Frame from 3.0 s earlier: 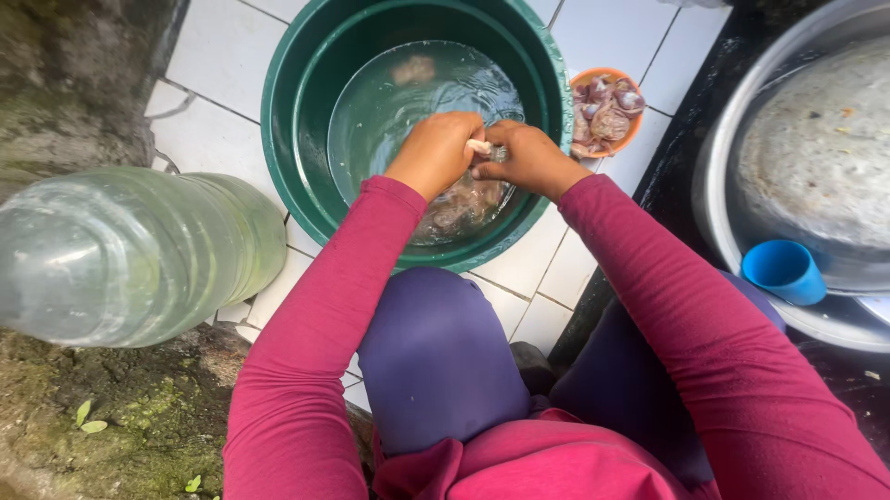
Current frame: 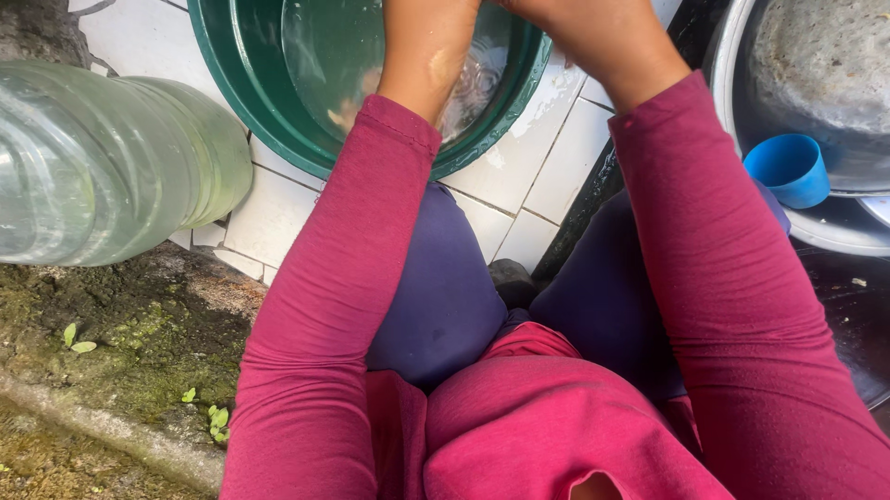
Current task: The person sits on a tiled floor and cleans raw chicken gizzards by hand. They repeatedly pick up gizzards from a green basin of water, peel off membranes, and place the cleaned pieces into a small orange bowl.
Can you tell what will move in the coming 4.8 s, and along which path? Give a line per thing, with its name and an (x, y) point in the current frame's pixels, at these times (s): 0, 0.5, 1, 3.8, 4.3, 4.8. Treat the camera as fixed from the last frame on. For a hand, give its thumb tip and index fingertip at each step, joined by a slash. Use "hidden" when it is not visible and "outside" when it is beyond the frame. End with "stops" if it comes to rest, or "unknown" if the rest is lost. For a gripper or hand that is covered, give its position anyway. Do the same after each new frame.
raw chicken gizzard: hidden (496, 14) hidden (497, 10) (509, 27) (481, 12)

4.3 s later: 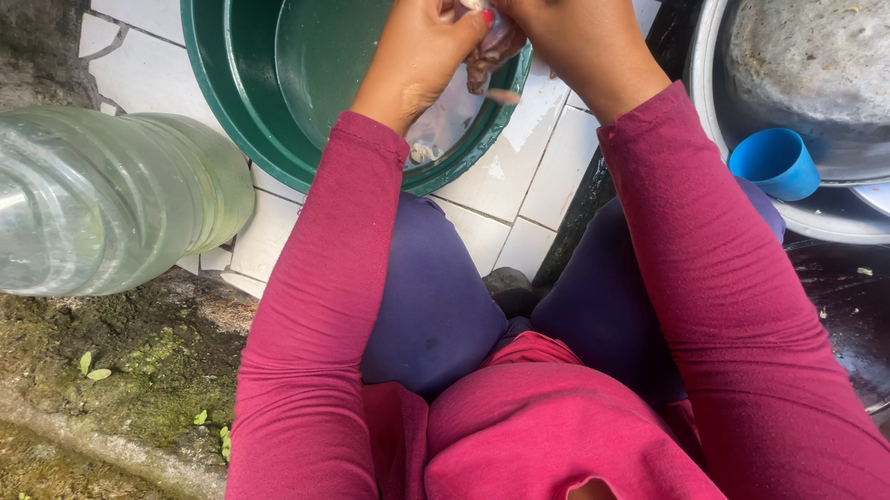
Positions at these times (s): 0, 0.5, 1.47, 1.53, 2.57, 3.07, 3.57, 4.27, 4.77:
raw chicken gizzard: (491, 37) (463, 25) (487, 7) (488, 4) outside outside outside outside outside
left hand: (479, 17)/(484, 8) outside outside outside outside outside outside outside outside

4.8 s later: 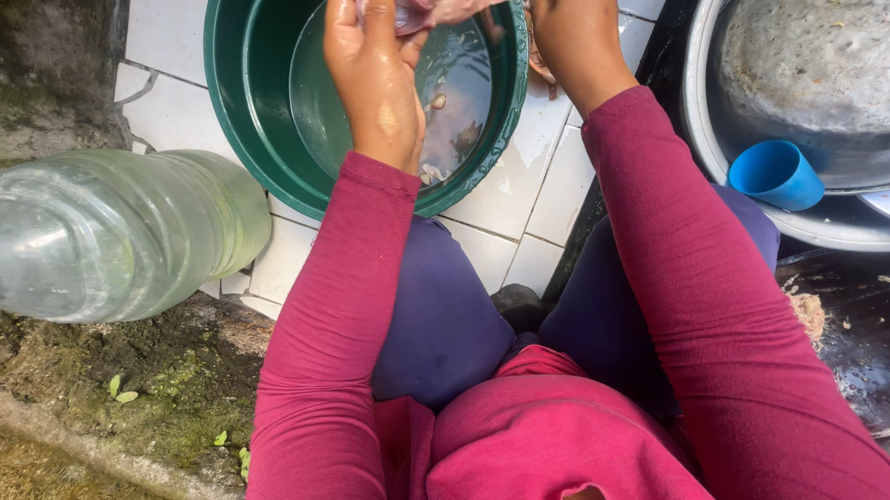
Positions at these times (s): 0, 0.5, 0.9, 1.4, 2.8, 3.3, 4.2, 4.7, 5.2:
raw chicken gizzard: (424, 12) (415, 22) (453, 30) (465, 28) hidden hidden hidden hidden hidden
raw chicken gizzard: hidden hidden hidden hidden hidden hidden (462, 169) (441, 85) (422, 35)
left hand: outside (369, 2)/outside (431, 2)/outside (443, 2)/outside (826, 182)/(874, 172) (625, 119)/(644, 107) (440, 183)/(443, 158) (433, 107)/(435, 67) (398, 48)/(380, 33)
right hand: outside/(542, 0) outside/(531, 9) (468, 11)/(473, 14) outside (855, 343)/(847, 337) (834, 247)/(827, 243) (478, 171)/(481, 164) (440, 105)/(428, 72) (418, 50)/(414, 28)

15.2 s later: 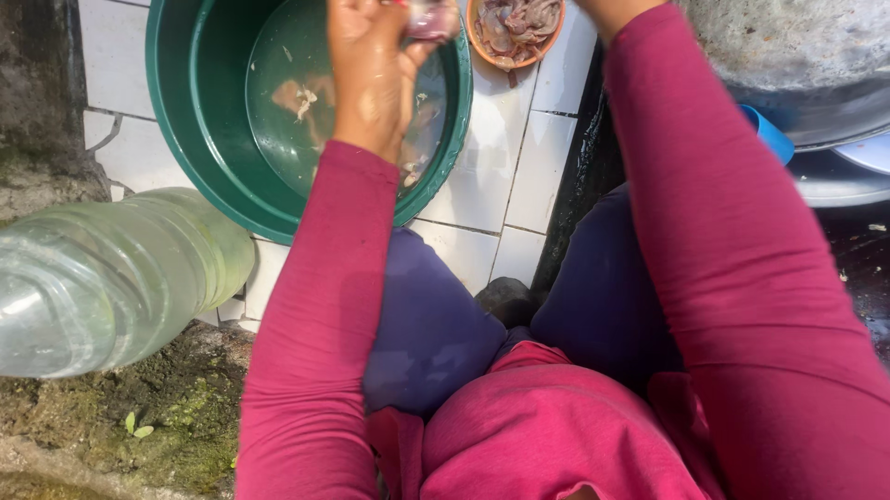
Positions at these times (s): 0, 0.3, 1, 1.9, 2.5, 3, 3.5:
raw chicken gizzard: (430, 19) outside hidden hidden hidden hidden hidden
raw chicken gizzard: hidden hidden hidden hidden hidden (363, 93) (383, 29)
left hand: (405, 5)/outside (493, 5)/outside (754, 116)/(808, 94) (351, 128)/(358, 125) (426, 192)/(426, 185) (352, 89)/(355, 78) (357, 8)/(361, 8)

